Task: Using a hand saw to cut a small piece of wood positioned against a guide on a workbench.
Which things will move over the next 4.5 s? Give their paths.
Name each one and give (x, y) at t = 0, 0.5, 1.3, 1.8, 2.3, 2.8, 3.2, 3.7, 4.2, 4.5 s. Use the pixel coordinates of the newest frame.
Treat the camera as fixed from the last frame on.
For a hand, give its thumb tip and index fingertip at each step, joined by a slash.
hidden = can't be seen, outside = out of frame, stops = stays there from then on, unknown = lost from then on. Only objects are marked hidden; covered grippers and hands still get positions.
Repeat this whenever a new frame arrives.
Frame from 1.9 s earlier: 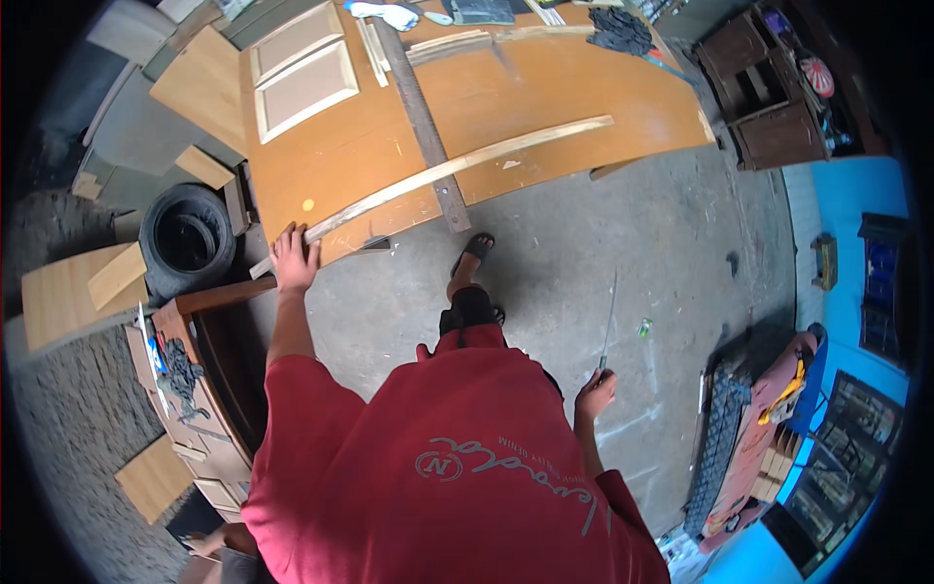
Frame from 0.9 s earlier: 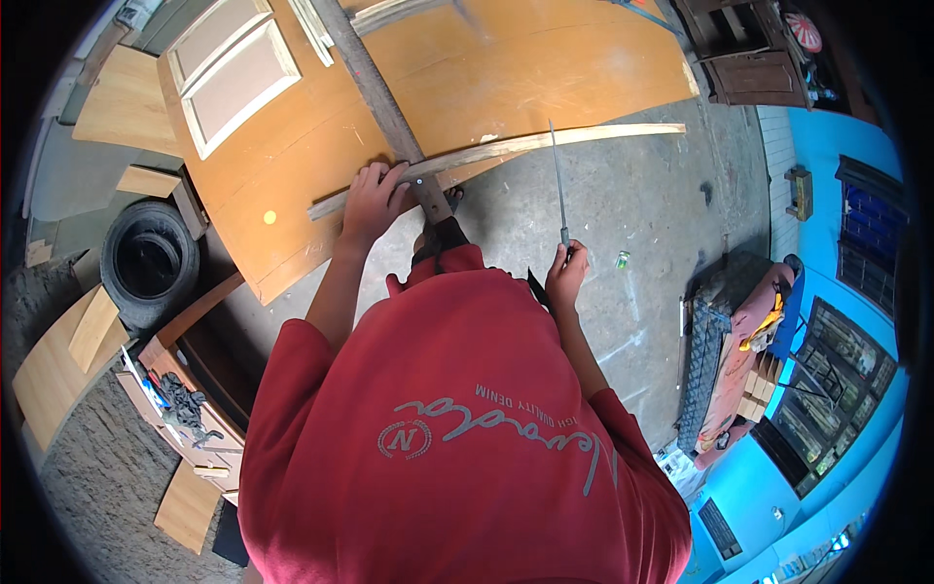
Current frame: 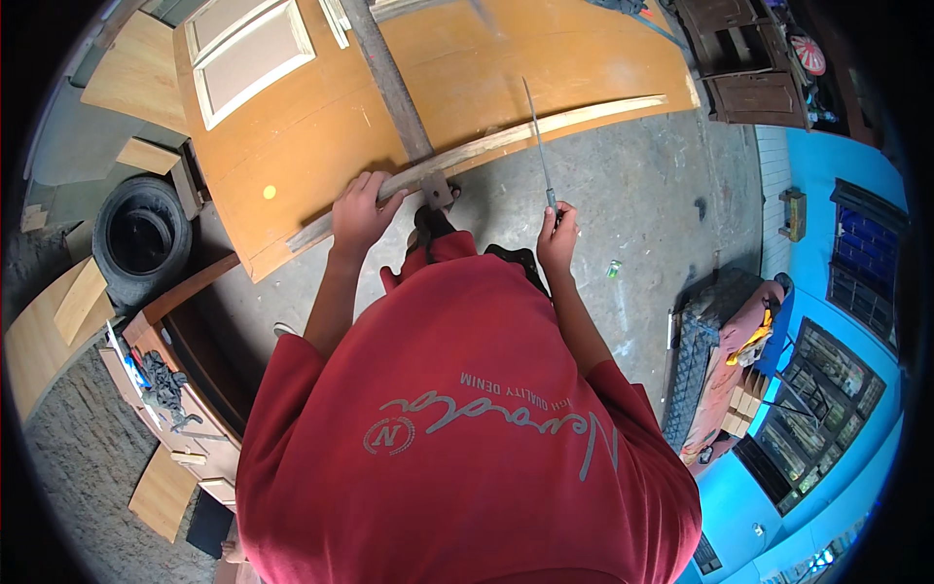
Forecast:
long thin wooden strip: (476, 147) (461, 144) (454, 154) stops
thin hand saw: (543, 161) (469, 165) (444, 195) (445, 197) (447, 199) (446, 200) (454, 200) (453, 188) (452, 187) (463, 211)
left hand: (403, 192)/(389, 181) (409, 177)/(400, 159) (415, 183)/(410, 161) stops
right hand: (547, 209)/(553, 206) (485, 218)/(486, 200) (461, 241)/(452, 234) (461, 246)/(454, 238) (463, 250)/(455, 242) (464, 247)/(452, 244) (468, 246)/(458, 245) (468, 238)/(458, 239) (467, 234)/(457, 238) (471, 257)/(463, 259)

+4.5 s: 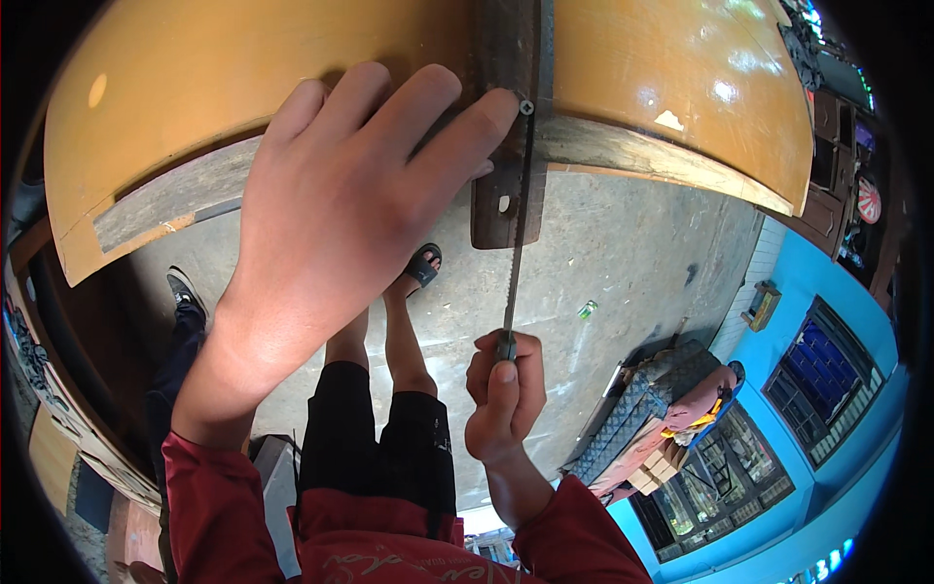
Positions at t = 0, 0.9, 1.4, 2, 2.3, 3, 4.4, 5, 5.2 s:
long thin wooden strip: (607, 146) (607, 149) (582, 139) (580, 144) (584, 143) (585, 142) (591, 140) stops
thin hand saw: (518, 245) (518, 207) (475, 216) (474, 227) (484, 205) (484, 198) (486, 186) (491, 232) (496, 188)
left hand: (435, 161)/(489, 100) (437, 169)/(500, 108) (426, 154)/(465, 95) (426, 168)/(469, 103) (428, 168)/(471, 103) (430, 165)/(472, 100) (422, 164)/(472, 98) (434, 160)/(478, 98) (431, 158)/(479, 95)
right hand: (509, 355)/(482, 338) (513, 323)/(488, 311) (478, 326)/(469, 310) (473, 336)/(461, 335) (484, 318)/(466, 321) (479, 313)/(468, 311) (476, 307)/(464, 311) (481, 331)/(471, 338) (491, 303)/(469, 318)

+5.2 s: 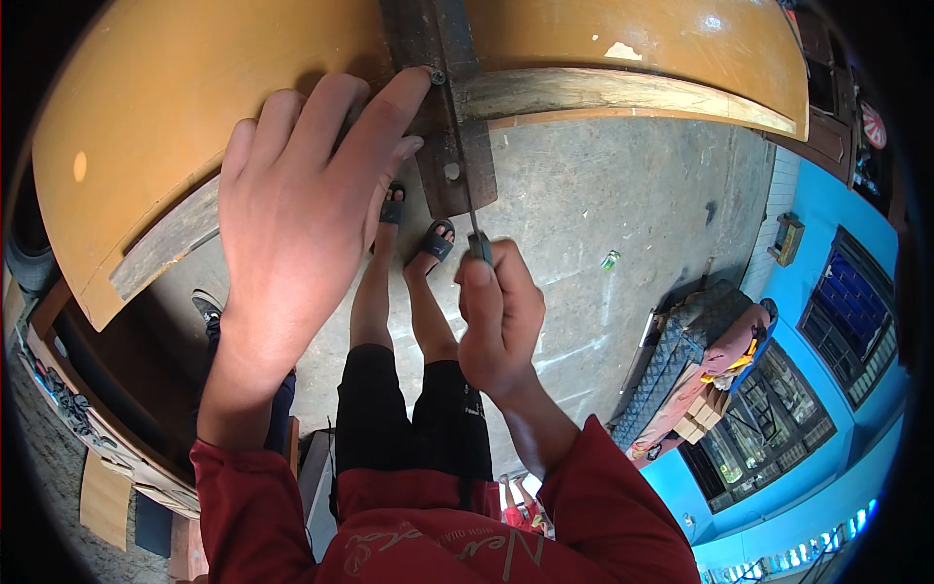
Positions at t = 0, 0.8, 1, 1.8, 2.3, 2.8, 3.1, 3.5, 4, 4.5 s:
long thin wooden strip: (537, 91) (533, 88) (538, 91) (525, 89) (503, 85) (494, 77) (497, 81) (493, 77) (503, 83) (529, 83)
thin hand saw: (463, 158) (460, 173) (468, 179) (438, 150) (412, 132) (404, 136) (426, 204) (431, 226) (433, 185) (452, 141)
left hand: (384, 146)/(410, 78) (384, 143)/(407, 75) (388, 143)/(407, 77) (386, 144)/(404, 76) (377, 137)/(390, 79) (367, 130)/(367, 76) (374, 135)/(374, 81) (367, 131)/(367, 80) (388, 128)/(399, 73) (394, 136)/(408, 77)
right hand: (477, 270)/(461, 287) (472, 280)/(463, 285) (476, 281)/(466, 287) (451, 254)/(448, 261) (433, 238)/(432, 249) (430, 236)/(424, 255) (446, 284)/(440, 301) (446, 307)/(446, 319) (445, 272)/(449, 294) (457, 242)/(450, 266)

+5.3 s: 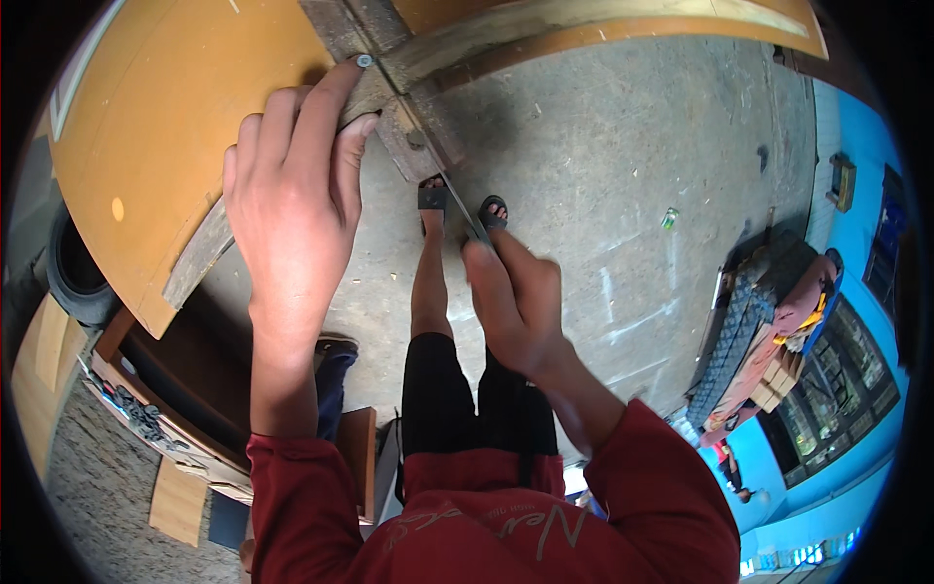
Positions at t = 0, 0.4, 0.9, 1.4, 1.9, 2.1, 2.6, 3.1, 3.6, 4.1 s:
long thin wooden strip: (450, 42) (485, 41) (494, 36) (493, 33) (494, 36) (490, 35) (485, 36) (472, 37) stops
thin hand saw: (444, 175) (447, 157) (426, 103) (432, 94) (427, 96) (454, 161) (448, 158) (439, 160) (435, 146) (433, 150)
left hand: (368, 120)/(359, 72) (381, 121)/(371, 73) (387, 115)/(376, 72) (394, 107)/(381, 70) (396, 108)/(383, 73) (390, 108)/(376, 74) (387, 109)/(376, 69) (380, 106)/(371, 67) (378, 105)/(368, 67) (372, 102)/(363, 66)
right hand: (468, 251)/(460, 252) (468, 218)/(472, 249) (451, 167)/(450, 197) (455, 156)/(461, 184) (455, 154)/(458, 179) (476, 202)/(476, 226) (467, 196)/(467, 219) (460, 201)/(459, 224) (456, 191)/(455, 211) (457, 193)/(460, 218)

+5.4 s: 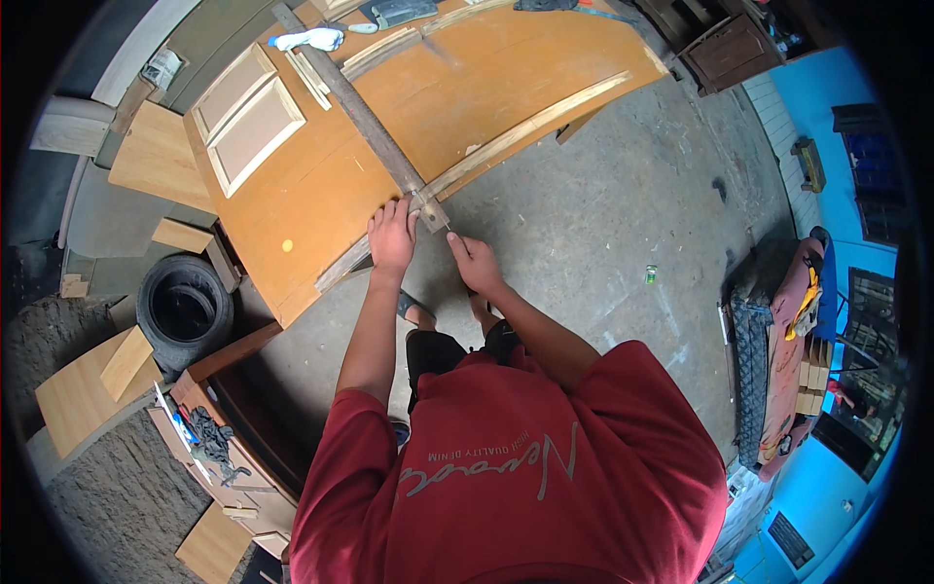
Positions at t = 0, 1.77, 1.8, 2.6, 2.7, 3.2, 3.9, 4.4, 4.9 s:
thin hand saw: (435, 216) (438, 213) (438, 214) (539, 299) (535, 295) (465, 237) (445, 232) (444, 235) (439, 227)
right hand: (451, 235)/(458, 253) (453, 227)/(461, 224) (451, 226)/(458, 224) (542, 305)/(545, 306) (537, 307)/(540, 308) (477, 260)/(482, 256) (460, 256)/(462, 261) (458, 260)/(462, 264) (451, 250)/(457, 259)

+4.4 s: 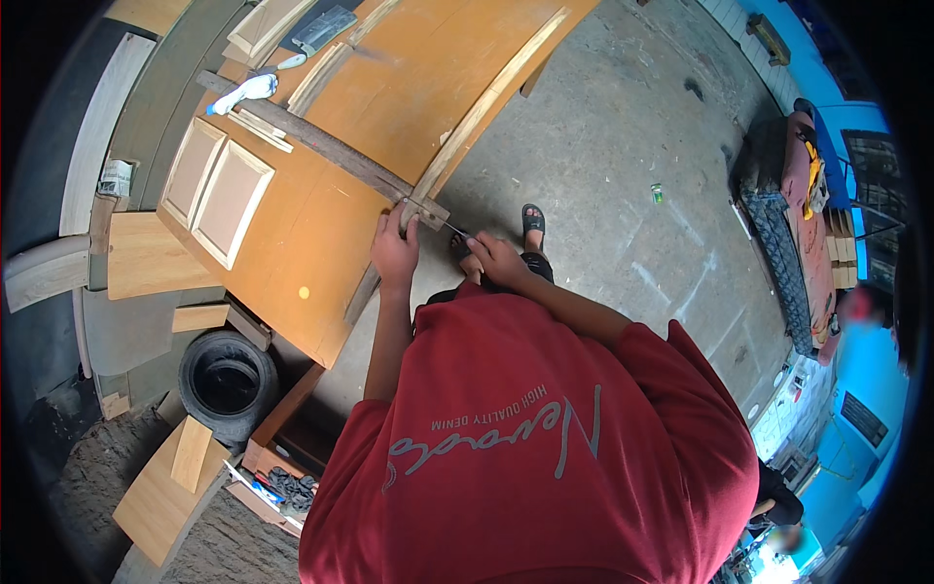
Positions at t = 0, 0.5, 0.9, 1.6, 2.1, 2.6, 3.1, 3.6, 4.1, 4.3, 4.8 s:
thin hand saw: (448, 225) (440, 220) (431, 212) (455, 232) (451, 227) (458, 230) (460, 231) (462, 232) (462, 233) (436, 214) (436, 211)
right hand: (469, 244)/(475, 246) (459, 238)/(468, 243) (449, 227)/(459, 234) (474, 250)/(483, 260) (467, 239)/(476, 253) (471, 242)/(481, 257) (472, 243)/(482, 255) (474, 244)/(485, 259) (476, 248)/(485, 260) (453, 229)/(464, 243) (455, 227)/(464, 240)

